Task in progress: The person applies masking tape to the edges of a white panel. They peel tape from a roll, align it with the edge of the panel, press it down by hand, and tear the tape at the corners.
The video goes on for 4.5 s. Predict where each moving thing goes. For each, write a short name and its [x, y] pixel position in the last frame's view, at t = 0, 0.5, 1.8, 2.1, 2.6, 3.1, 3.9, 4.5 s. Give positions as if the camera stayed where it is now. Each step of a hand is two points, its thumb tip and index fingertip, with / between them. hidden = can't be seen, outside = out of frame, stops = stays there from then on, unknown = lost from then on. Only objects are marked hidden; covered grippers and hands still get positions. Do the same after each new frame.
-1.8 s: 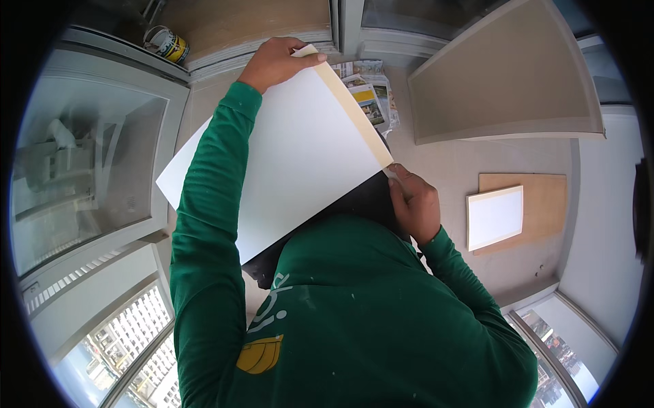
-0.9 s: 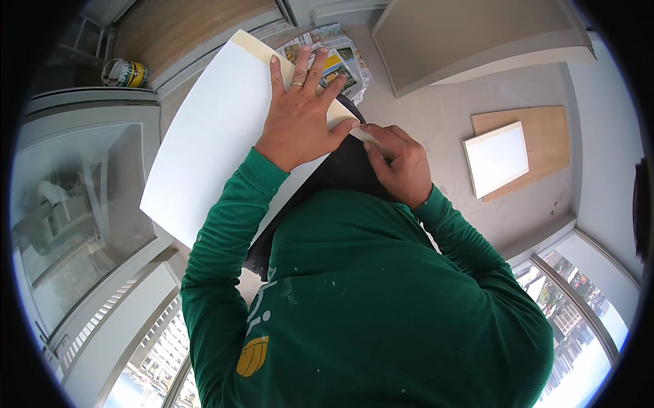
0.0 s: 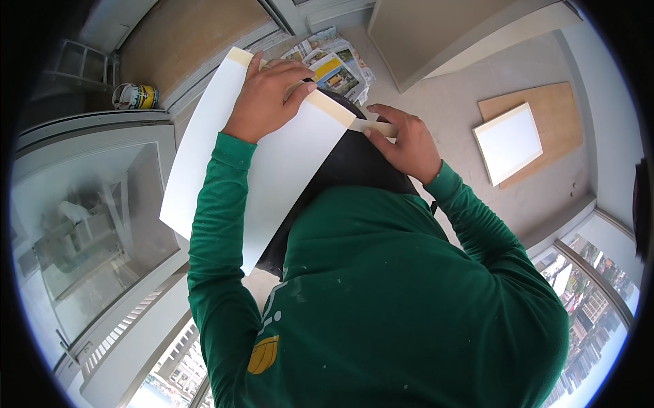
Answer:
white rectangular panel: [255, 158] [249, 150] [218, 160] [220, 149] [229, 157] [214, 173] [235, 148] [206, 161]
roll of masking tape: [381, 130] [366, 107] [254, 27] [238, 35] [318, 41] hidden hidden hidden
left hand: [307, 86]/[308, 75] [241, 66]/[235, 80] [151, 175]/[172, 170] [158, 167]/[176, 165] [164, 162]/[180, 167] [156, 175]/[169, 180] [178, 150]/[191, 162] [241, 90]/[240, 85]
right hand: [370, 132]/[373, 112] [346, 114]/[358, 103] [223, 15]/[228, 18] [199, 27]/[212, 35] [299, 30]/[302, 33] [372, 121]/[369, 117] [388, 154]/[387, 147] [347, 65]/[349, 61]

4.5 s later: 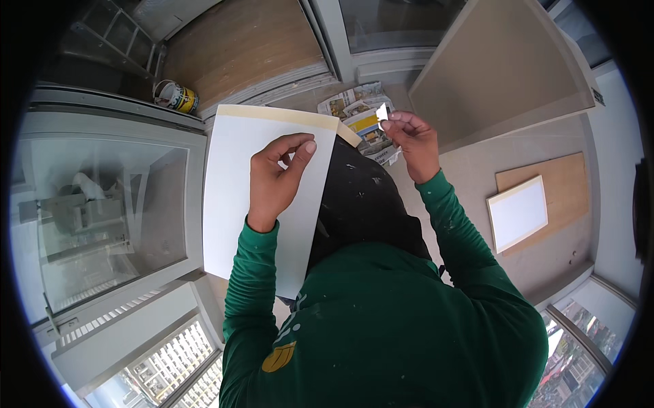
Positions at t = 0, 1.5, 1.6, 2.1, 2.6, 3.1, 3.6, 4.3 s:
white rectangular panel: [261, 199] [278, 193] stops
small metal blade: [382, 112] [341, 137] stops
left hand: [310, 143]/[308, 137] [340, 131]/[329, 134] [340, 130]/[329, 133] stops
right hand: [398, 138]/[400, 134] [357, 144]/[355, 136] [358, 144]/[356, 137] [372, 138]/[368, 141] [388, 128]/[383, 133] [386, 127]/[381, 130] [385, 125]/[380, 128] [379, 125]/[378, 129]

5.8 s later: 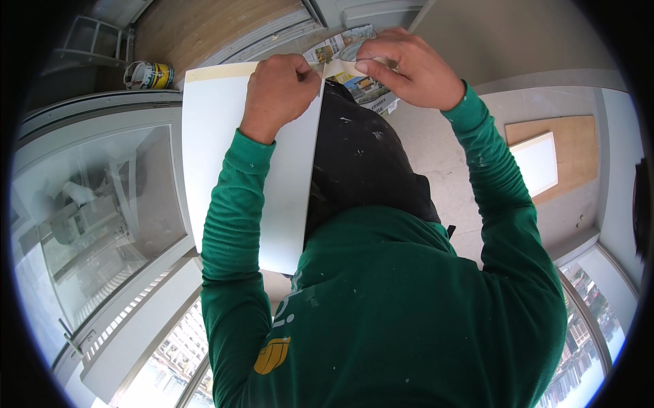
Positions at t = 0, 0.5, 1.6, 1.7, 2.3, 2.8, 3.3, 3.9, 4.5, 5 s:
white rectangular panel: [252, 163] [254, 163] [237, 170] [237, 170] [237, 170] [237, 170] [271, 148] [279, 145] [273, 151] [274, 153]
small metal blade: [321, 82] [314, 83] [218, 42] [213, 42] [220, 39] [193, 53] [132, 108] [145, 107] [153, 94] [153, 93]
left hand: [316, 73]/[303, 78] [309, 73]/[300, 80] [212, 44]/[224, 49] [213, 41]/[226, 45] [218, 37]/[230, 42] [186, 58]/[200, 52] [132, 112]/[139, 110] [143, 113]/[150, 111] [152, 101]/[158, 98] [151, 99]/[161, 97]
right hand: [360, 66]/[366, 63] [399, 84]/[403, 81] unknown

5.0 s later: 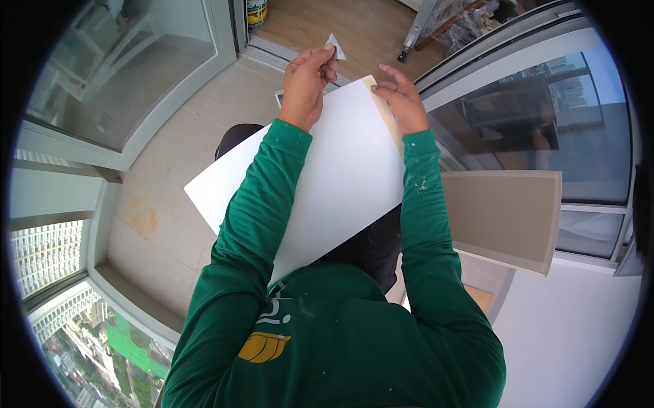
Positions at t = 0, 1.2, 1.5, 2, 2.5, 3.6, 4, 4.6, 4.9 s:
white rectangular panel: [312, 178] [320, 177] [320, 179] [320, 179] [270, 163] [288, 172] [306, 156] [320, 182] [326, 196]
roll of masking tape: hidden hidden hidden [388, 233] [388, 233] hidden hidden [423, 225] [423, 231]
small metal blade: [335, 47] [326, 49] [373, 71] [442, 153] hidden hidden hidden hidden hidden
left hand: [327, 46]/[333, 56] [320, 47]/[326, 52] [363, 70]/[368, 75] [418, 153]/[418, 145] [254, 93]/[237, 93] [190, 207]/[202, 205] [205, 135]/[215, 144] [227, 139]/[234, 143] [278, 151]/[251, 117]
right hand: [373, 88]/[378, 67] [370, 90]/[375, 64] [397, 108]/[408, 93] [440, 166]/[442, 161] [353, 249]/[355, 247] [389, 202]/[388, 198] [412, 145]/[405, 143] [420, 211]/[414, 210] [420, 217]/[416, 219]

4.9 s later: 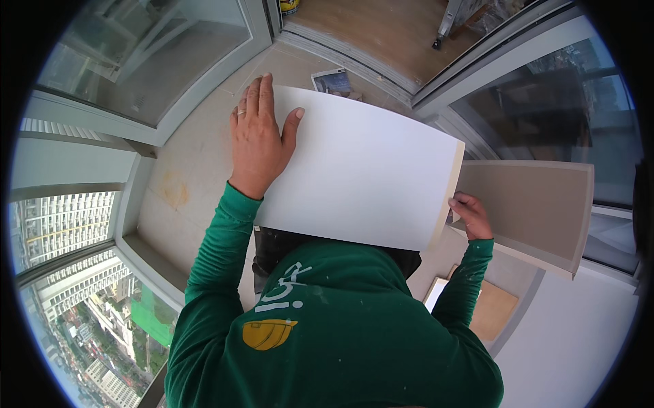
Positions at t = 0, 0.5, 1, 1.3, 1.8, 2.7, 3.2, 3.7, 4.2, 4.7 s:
white rectangular panel: [356, 168] [359, 169] [349, 170] [348, 172] [345, 174] [343, 174] [344, 174] [343, 169] stops
roll of masking tape: [454, 215] [454, 212] [480, 136] [424, 112] stops
left hand: [307, 117]/[282, 85] [324, 128]/[301, 89] [292, 106]/[260, 83] [301, 92]/[283, 86] [295, 92]/[284, 93] [298, 95]/[287, 96] [312, 94]/[307, 92] [268, 76]/[273, 86] [275, 79]/[275, 89] [270, 92]/[274, 91]
right hand: [451, 200]/[447, 203] [454, 198]/[448, 200] [480, 144]/[478, 133] [423, 123]/[423, 108] [404, 123]/[417, 101] stops

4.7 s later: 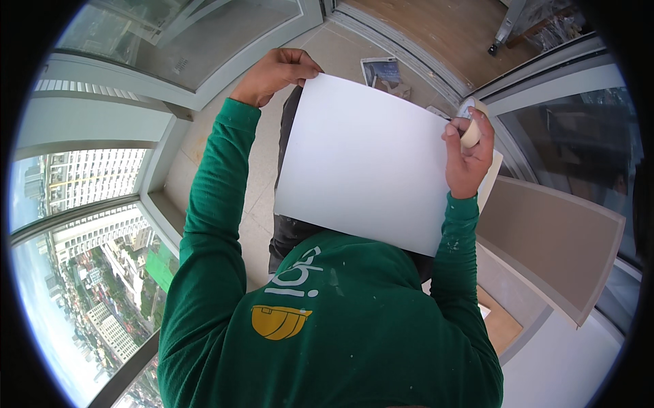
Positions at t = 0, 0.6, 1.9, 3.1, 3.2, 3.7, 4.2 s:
white rectangular panel: [376, 163] [377, 164] [386, 178] stops
roll of masking tape: [471, 122] [471, 123] [425, 165] [408, 188] [408, 188] [393, 168] [395, 154]
left hand: [313, 73]/[318, 73] [319, 70]/[320, 72] [382, 136]/[407, 127] [401, 203]/[385, 114] [389, 174]/[384, 122] [356, 135]/[361, 128] [350, 126]/[349, 120]
right hand: [449, 130]/[470, 108] [450, 131]/[470, 109] [423, 205]/[448, 138] [418, 229]/[415, 212] [417, 228]/[413, 213] [410, 205]/[401, 189] [408, 185]/[402, 165]

